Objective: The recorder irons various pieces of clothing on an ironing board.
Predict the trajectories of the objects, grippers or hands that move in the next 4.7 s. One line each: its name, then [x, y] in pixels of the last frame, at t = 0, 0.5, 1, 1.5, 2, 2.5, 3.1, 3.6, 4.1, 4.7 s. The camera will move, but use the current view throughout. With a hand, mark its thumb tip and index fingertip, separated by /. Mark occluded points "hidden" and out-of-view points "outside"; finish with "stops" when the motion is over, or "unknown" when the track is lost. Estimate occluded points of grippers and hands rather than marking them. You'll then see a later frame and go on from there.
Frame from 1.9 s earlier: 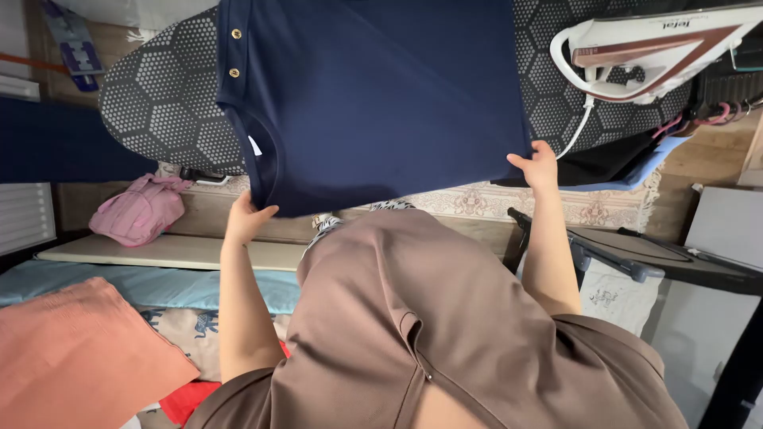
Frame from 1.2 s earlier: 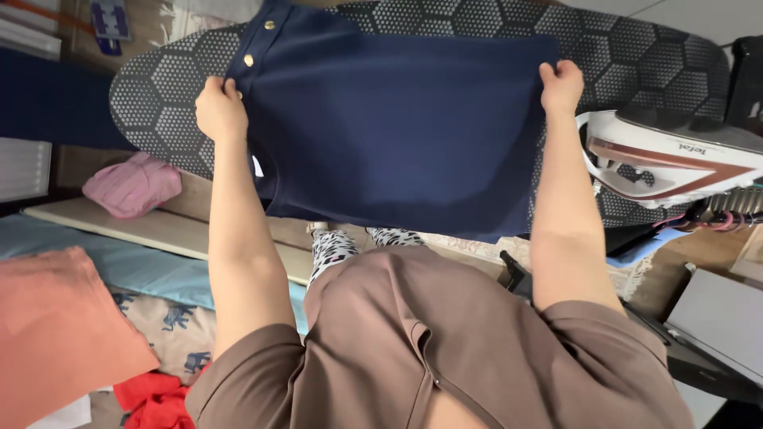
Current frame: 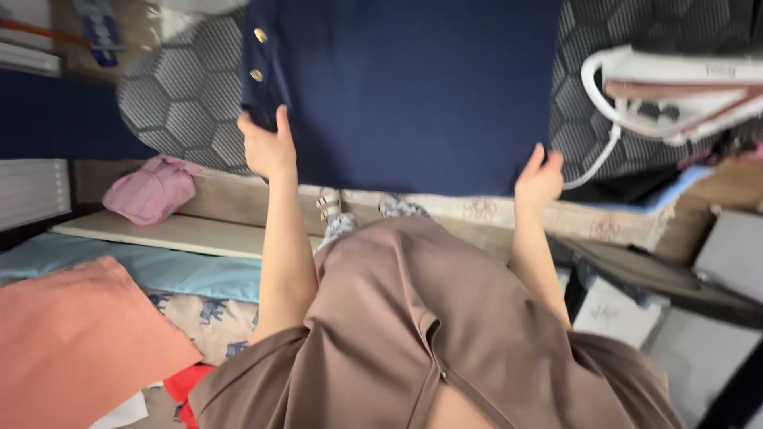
navy top with gold buttons: [399, 89] [406, 116] [410, 115] [388, 109] [393, 102] [376, 108] [367, 124] [351, 127] [358, 154] [331, 124]
white and copper steam iron: [674, 93] [674, 93] [674, 93] [658, 100] [463, 150] [494, 110] [514, 98] [353, 90] [276, 115] [235, 60]
left hand: [279, 108]/[247, 117] [262, 144]/[233, 140] [372, 111]/[360, 70] [460, 155]/[489, 126] [482, 27]/outside [491, 5]/outside [314, 42]/[299, 26] [199, 25]/[180, 20] [198, 23]/[194, 33] [204, 109]/[198, 118]
right hand: [540, 148]/[548, 155] [553, 172]/[562, 180] [511, 139]/[538, 108] [617, 126]/[650, 114] [459, 178]/[471, 160] [489, 136]/[507, 125] [525, 114]/[534, 103] [389, 99]/[393, 74] [347, 118]/[343, 94] [316, 47]/[314, 24]

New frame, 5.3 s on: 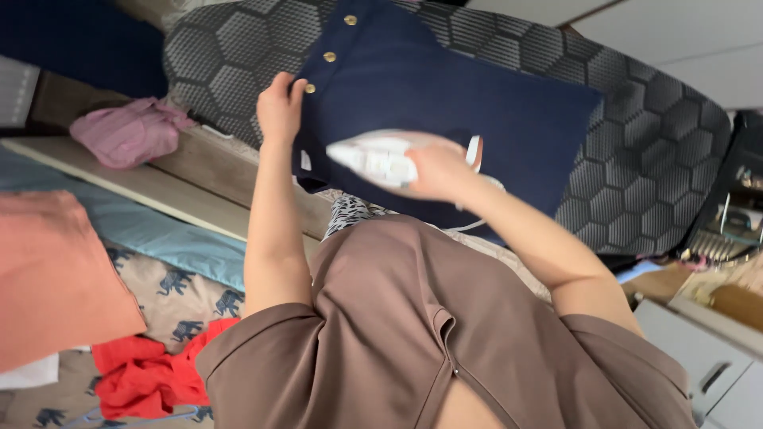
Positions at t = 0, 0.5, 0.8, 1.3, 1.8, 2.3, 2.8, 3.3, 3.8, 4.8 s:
navy top with gold buttons: [423, 107] [429, 129] [430, 137] [433, 142] [432, 144] [467, 149] [434, 138] [440, 125] [452, 113] [526, 123]
white and copper steam iron: [399, 162] [566, 192] [623, 222] [724, 216] [709, 222] stops
left hand: [303, 80]/[293, 83] [303, 79]/[294, 85] [305, 86]/[294, 94] [308, 87]/[295, 97] [320, 105]/[297, 99] [320, 22]/[328, 12] outside outside [303, 87]/[294, 85] [417, 143]/[413, 120]
right hand: [410, 182]/[408, 167] [520, 199]/[533, 191] [591, 230]/[614, 234] [683, 224]/[720, 229] [587, 205]/[585, 208] [624, 168]/[634, 143] unknown

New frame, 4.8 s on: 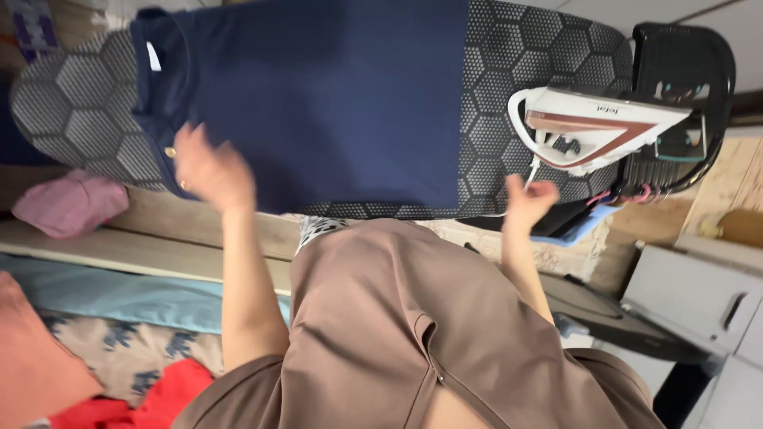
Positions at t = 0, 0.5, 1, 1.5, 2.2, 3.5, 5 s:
navy top with gold buttons: [316, 101] [316, 101] [316, 101] [316, 101] [316, 101] [305, 74] [324, 96]
white and copper steam iron: [590, 129] [591, 17] outside [381, 87] [446, 152] [256, 120] [308, 181]
left hand: [228, 148]/[202, 126] [466, 199]/[475, 178] [385, 195]/[390, 176] [293, 186]/[291, 172] [315, 173]/[284, 140] [172, 115]/[172, 125] [235, 209]/[238, 210]
right hand: [508, 177]/[540, 175] [578, 71]/[621, 36] outside [396, 83]/[390, 63] [461, 159]/[472, 141] [273, 119]/[271, 99] [329, 186]/[326, 168]

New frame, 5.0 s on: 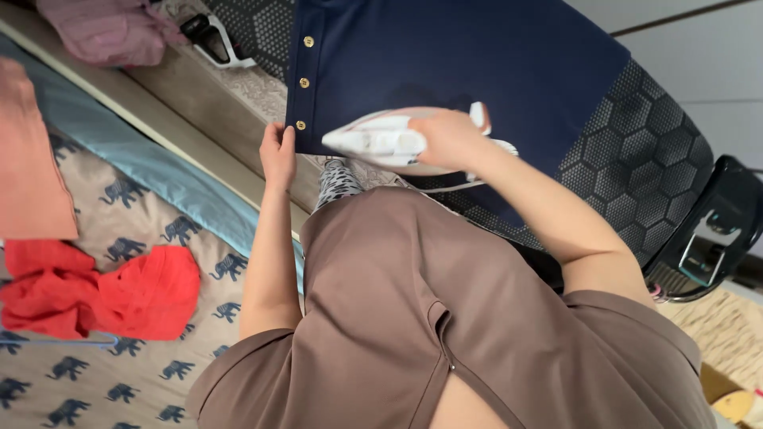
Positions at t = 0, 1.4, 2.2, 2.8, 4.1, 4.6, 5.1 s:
navy top with gold buttons: [453, 66] [474, 126] [580, 161] [700, 181] outside outside outside
white and copper steam iron: [399, 141] [560, 242] [720, 178] [675, 34] stops
left hand: [289, 125]/[289, 127] [329, 72]/[318, 72] [444, 32]/[452, 18] [508, 173]/[516, 141] outside outside outside
right hand: [415, 155]/[417, 136] [567, 252]/[582, 255] [679, 195]/[717, 187] [642, 130]/[651, 97] [336, 30]/[333, 31] [368, 136]/[365, 119] [347, 284]/[355, 251]

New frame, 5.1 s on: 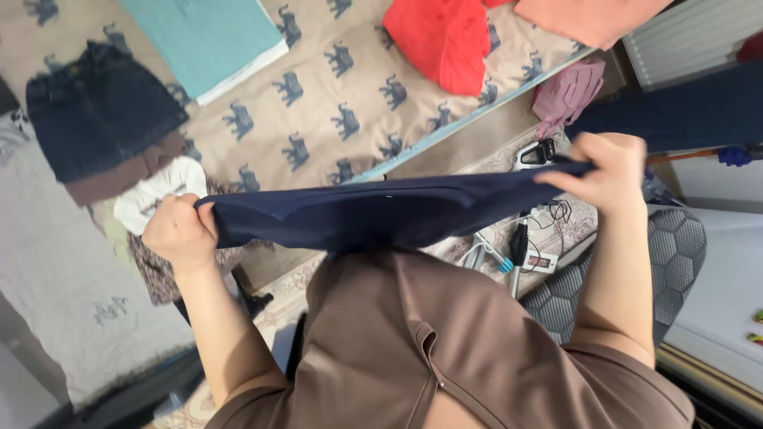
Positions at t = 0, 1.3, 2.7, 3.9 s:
navy top with gold buttons: [381, 212] [451, 109] [451, 109] hidden
red shirt: [439, 36] outside outside outside
left hand: [210, 196]/[193, 198] outside outside outside
right hand: [540, 168]/[587, 161] outside outside outside

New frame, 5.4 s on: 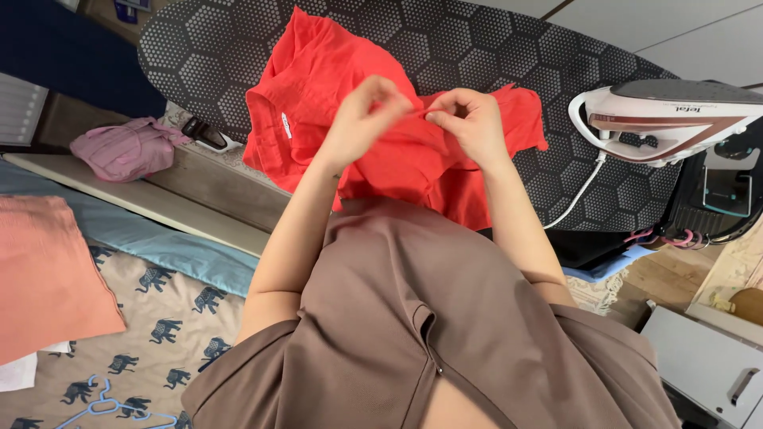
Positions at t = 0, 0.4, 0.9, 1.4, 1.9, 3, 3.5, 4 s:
left hand: [402, 104]/[398, 99] [423, 121]/[421, 109] [414, 108]/[418, 100] [413, 113]/[426, 105] [403, 95]/[406, 89] [441, 125]/[436, 122] [432, 126]/[435, 128] [430, 103]/[428, 83]
right hand: [430, 118]/[436, 112] [437, 112]/[437, 109] [428, 115]/[429, 103] [427, 119]/[427, 113] [451, 132]/[458, 121] [455, 125]/[453, 120] [445, 133]/[447, 130] [461, 138]/[464, 137]

